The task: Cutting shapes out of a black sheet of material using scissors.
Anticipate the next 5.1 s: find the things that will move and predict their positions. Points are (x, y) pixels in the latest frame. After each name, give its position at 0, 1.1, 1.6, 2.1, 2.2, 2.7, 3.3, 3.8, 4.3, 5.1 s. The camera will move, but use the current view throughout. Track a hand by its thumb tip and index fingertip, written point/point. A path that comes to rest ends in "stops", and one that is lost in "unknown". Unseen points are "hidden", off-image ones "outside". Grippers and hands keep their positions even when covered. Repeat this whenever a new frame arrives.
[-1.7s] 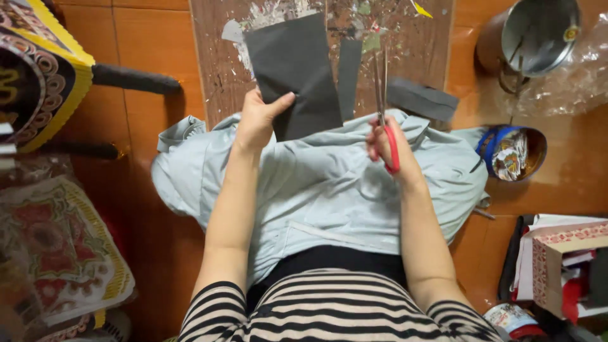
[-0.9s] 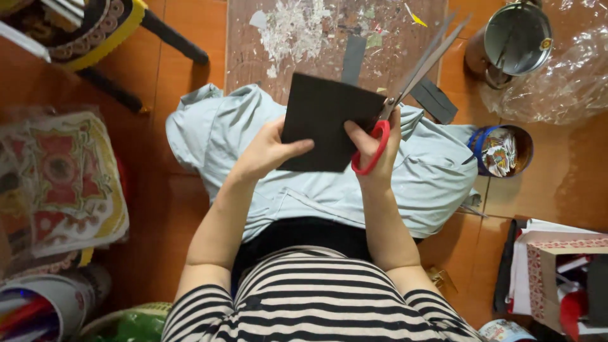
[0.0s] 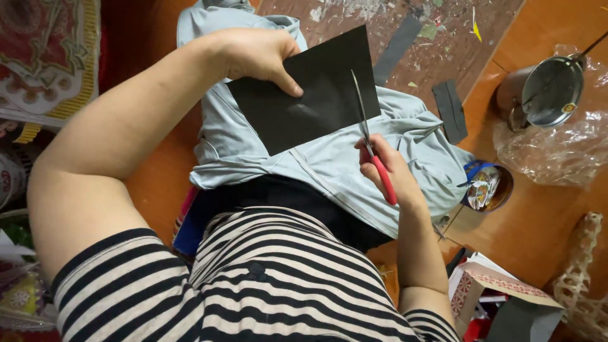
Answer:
red-handled scissors: (369, 143) (364, 137) (413, 97) (398, 98) (400, 94) (409, 85) (363, 129) (369, 115) (369, 117) (378, 104)
black sheet: (309, 90) (313, 123) (333, 70) (342, 74) (342, 74) (345, 70) (346, 15) (343, 27) (345, 32) (340, 41)
left hand: (300, 94)/(305, 90) (309, 125)/(311, 121) (323, 89)/(320, 83) (333, 78)/(336, 69) (330, 71)/(336, 70) (338, 88)/(342, 73) (348, 45)/(340, 32) (349, 56)/(343, 41) (350, 60)/(343, 45) (344, 68)/(340, 58)
right hand: (360, 168)/(358, 150) (350, 155)/(352, 147) (416, 93)/(399, 91) (362, 106)/(382, 94) (363, 103)/(384, 91) (370, 100)/(394, 79) (355, 136)/(348, 117) (358, 123)/(353, 114) (355, 122)/(352, 124) (369, 104)/(360, 101)

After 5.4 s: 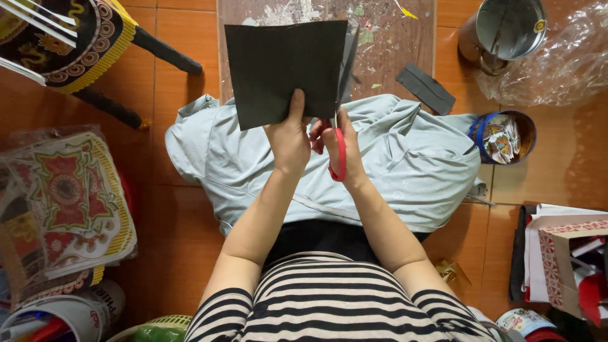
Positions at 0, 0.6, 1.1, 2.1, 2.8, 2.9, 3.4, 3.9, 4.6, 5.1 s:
red-handled scissors: (336, 119) (339, 113) (342, 111) (348, 103) (350, 100) (355, 88) (363, 107) (362, 109) (357, 112) (364, 113)
black sheet: (285, 73) (290, 77) (290, 81) (297, 87) (299, 86) (297, 79) (314, 125) (321, 130) (319, 135) (322, 121)
left hand: (296, 95)/(293, 88) (298, 97)/(294, 93) (300, 102)/(290, 92) (305, 107)/(301, 100) (307, 105)/(303, 99) (299, 101)/(286, 87) (306, 143)/(309, 133) (286, 107)/(287, 104) (277, 103)/(282, 103) (270, 95)/(294, 99)
right hand: (329, 130)/(320, 118) (331, 126)/(324, 110) (332, 124)/(326, 120) (341, 118)/(330, 95) (343, 107)/(333, 102) (353, 93)/(341, 100) (339, 127)/(349, 104) (338, 135)/(344, 107) (335, 142)/(342, 119) (339, 133)/(349, 110)

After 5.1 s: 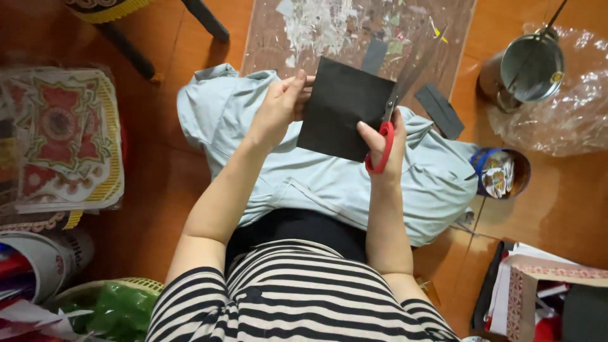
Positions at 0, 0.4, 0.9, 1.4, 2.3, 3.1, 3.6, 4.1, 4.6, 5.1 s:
red-handled scissors: (389, 109) (386, 109) (388, 120) (393, 120) (313, 161) (292, 155) (291, 152) (287, 154) (283, 154) (279, 150)
black sheet: (346, 109) (342, 107) (346, 110) outside (250, 76) (239, 94) (245, 98) stops
left hand: (300, 73)/(322, 82) (326, 116)/(325, 92) (329, 120)/(331, 90) outside (241, 87)/(227, 46) (233, 104)/(214, 77) (238, 106)/(219, 77) (235, 107)/(215, 77) (236, 111)/(217, 81) (241, 113)/(223, 83)
right hand: (362, 125)/(374, 104) (357, 122)/(372, 101) (359, 129)/(373, 115) (370, 126)/(379, 117) (313, 168)/(303, 169) (292, 167)/(288, 166) (295, 168)/(293, 167) (289, 169)/(291, 173) (286, 167)/(286, 170) (280, 162)/(282, 167)

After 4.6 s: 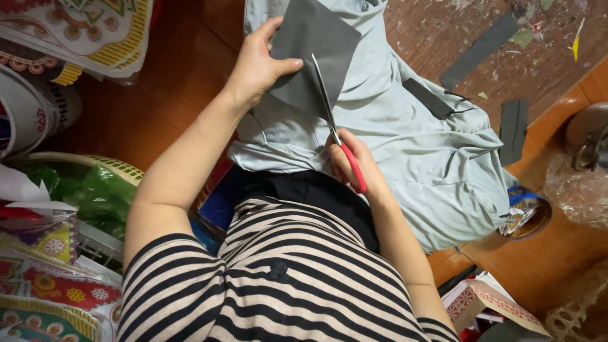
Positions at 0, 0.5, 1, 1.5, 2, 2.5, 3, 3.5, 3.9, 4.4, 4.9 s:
red-handled scissors: (334, 133) (334, 128) (330, 122) (324, 122) (322, 110) (320, 100) (320, 100) (358, 147) (476, 102) (580, 92) (580, 92)
black sheet: (313, 55) (316, 57) (317, 75) (311, 79) (311, 92) (303, 94) (302, 95) (265, 71) (386, 61) (419, 111) (442, 95)
left hand: (301, 64)/(293, 19) (306, 69)/(299, 25) (307, 90)/(304, 48) (304, 93)/(300, 52) (308, 107)/(302, 68) (307, 110)/(305, 71) (306, 110)/(307, 75) (274, 65)/(265, 28) (392, 62)/(395, 7) (421, 120)/(461, 69) (421, 93)/(427, 79)
right hand: (331, 147)/(328, 150) (326, 139)/(325, 146) (322, 130)/(320, 138) (316, 130)/(314, 137) (314, 119)/(311, 124) (312, 110)/(310, 112) (311, 110)/(310, 113) (350, 162)/(338, 148) (452, 111)/(462, 105) (442, 101)/(440, 87) (473, 101)/(477, 101)

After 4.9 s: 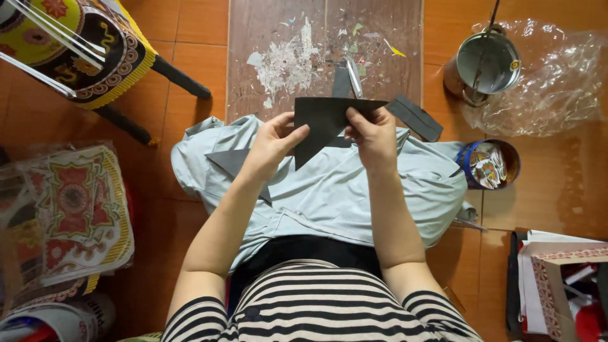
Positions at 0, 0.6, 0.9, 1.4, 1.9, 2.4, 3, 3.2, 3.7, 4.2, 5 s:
black sheet: (325, 121) (304, 146) (299, 161) (297, 172) (292, 185) (294, 175) (305, 168) (305, 168) (305, 171) (310, 157) (319, 146)
left hand: (305, 130)/(308, 117) (286, 140)/(296, 129) (272, 163)/(288, 157) (292, 179)/(314, 148) (311, 166)/(315, 179) (311, 164)/(310, 174) (314, 152)/(317, 163) (315, 154)/(316, 168) (315, 154)/(314, 168) (311, 143)/(313, 139) (286, 164)/(285, 159)
right hand: (351, 111)/(354, 109) (348, 133)/(350, 127) (351, 144)/(350, 143) (342, 153)/(334, 153) (328, 154)/(321, 156) (330, 139)/(319, 132) (315, 135)/(314, 137) (320, 132)/(320, 134) (336, 114)/(335, 118) (317, 132)/(317, 134) (330, 118)/(330, 121)

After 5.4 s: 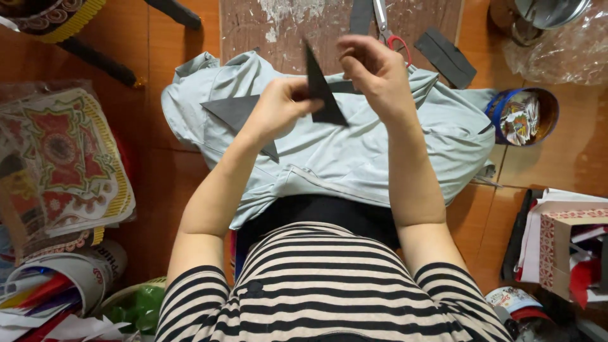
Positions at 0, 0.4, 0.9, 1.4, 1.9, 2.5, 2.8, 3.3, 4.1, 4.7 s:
red-handled scissors: (386, 33) (386, 33) (386, 33) (391, 42) (401, 57) (315, 111) (316, 109) (316, 105) (323, 89) (328, 77)
black sheet: (321, 93) (310, 84) (316, 87) (295, 61) (285, 50) (299, 48) (300, 49) (296, 48) (304, 60) (305, 65)
left hand: (319, 111)/(318, 102) (305, 89)/(308, 84) (316, 96)/(317, 73) (295, 65)/(289, 64) (285, 54)/(280, 51) (296, 55)/(290, 50) (300, 56)/(296, 54) (294, 53)/(294, 57) (302, 64)/(304, 73) (303, 69)/(306, 83)
right hand: (339, 70)/(338, 60) (335, 104)/(333, 85) (333, 90)/(335, 76) (379, 68)/(385, 58) (401, 79)/(419, 50) (311, 118)/(310, 110) (313, 116)/(310, 116) (311, 112)/(311, 118) (318, 97)/(314, 94) (318, 85)/(317, 82)

